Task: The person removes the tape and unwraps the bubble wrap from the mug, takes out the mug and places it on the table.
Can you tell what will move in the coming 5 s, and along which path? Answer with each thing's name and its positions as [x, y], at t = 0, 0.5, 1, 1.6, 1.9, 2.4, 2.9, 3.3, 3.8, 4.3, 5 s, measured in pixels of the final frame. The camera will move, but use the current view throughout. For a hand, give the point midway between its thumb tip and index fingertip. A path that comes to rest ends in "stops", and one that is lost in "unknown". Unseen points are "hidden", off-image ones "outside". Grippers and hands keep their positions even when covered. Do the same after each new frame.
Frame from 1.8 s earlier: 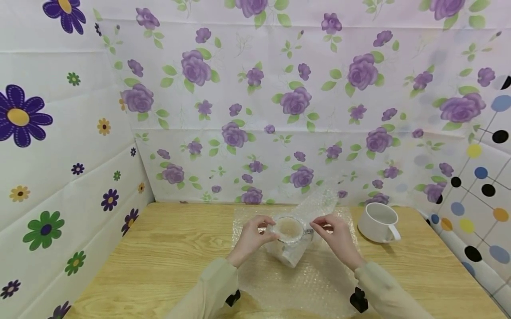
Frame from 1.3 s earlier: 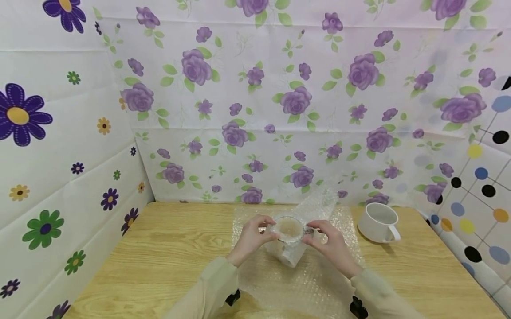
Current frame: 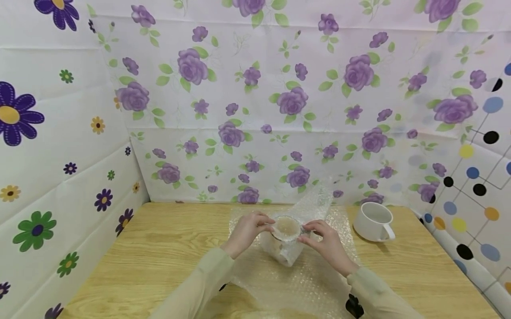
left hand: [271, 224] [270, 222] [263, 213] [253, 205] [250, 204] [242, 205] [239, 206] [235, 204] [245, 206] [260, 211] [273, 221]

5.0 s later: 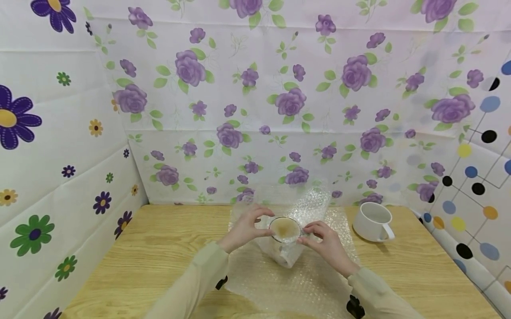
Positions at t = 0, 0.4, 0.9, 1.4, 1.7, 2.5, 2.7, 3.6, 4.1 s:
clear bubble wrap sheet: [287, 234] [287, 234] [287, 235] [287, 235] [286, 235] [291, 237] [293, 238] [294, 242] [294, 243]
right hand: [296, 235] [296, 234] [296, 228] [291, 217] [287, 215] [305, 224] [313, 230] [332, 253] [339, 269]

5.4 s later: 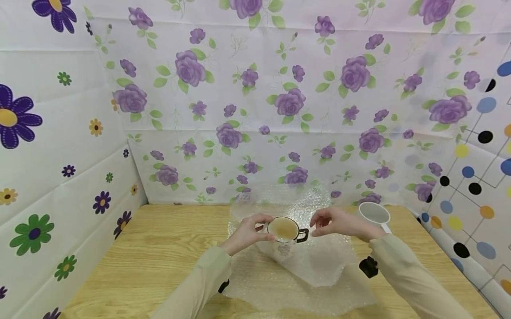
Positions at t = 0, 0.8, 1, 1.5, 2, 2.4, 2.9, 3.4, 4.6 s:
right hand: [307, 229] [284, 214] [284, 215] [285, 219] [285, 224] stops

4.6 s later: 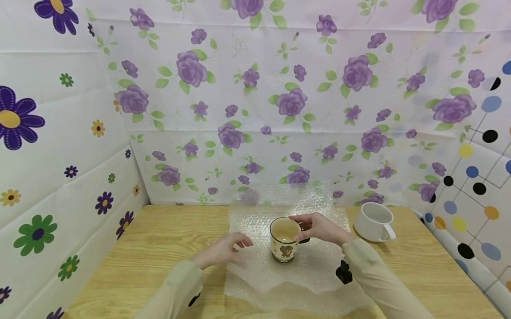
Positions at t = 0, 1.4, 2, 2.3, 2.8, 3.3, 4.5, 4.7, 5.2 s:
cream mug with bear print: [285, 240] [285, 239] [285, 239] [286, 240] [285, 240] [287, 239] [350, 230] [359, 232] [374, 241]
left hand: [247, 251] [238, 256] [236, 256] [236, 258] [235, 258] [240, 260] stops
right hand: [287, 226] [298, 221] [303, 227] [301, 229] [299, 233] [301, 230] [367, 225] [375, 228] [392, 237]

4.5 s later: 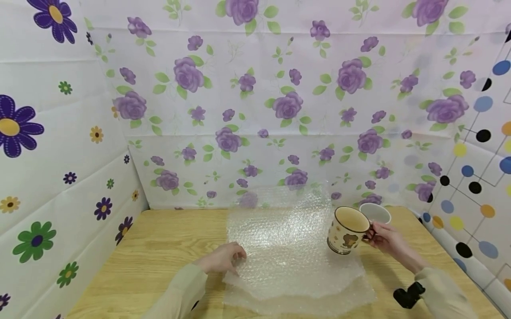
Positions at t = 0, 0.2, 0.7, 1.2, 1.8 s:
cream mug with bear print: [348, 230] [357, 232] [372, 241] [382, 250] [382, 253]
right hand: [364, 226] [373, 228] [389, 237] [398, 245] [399, 246]

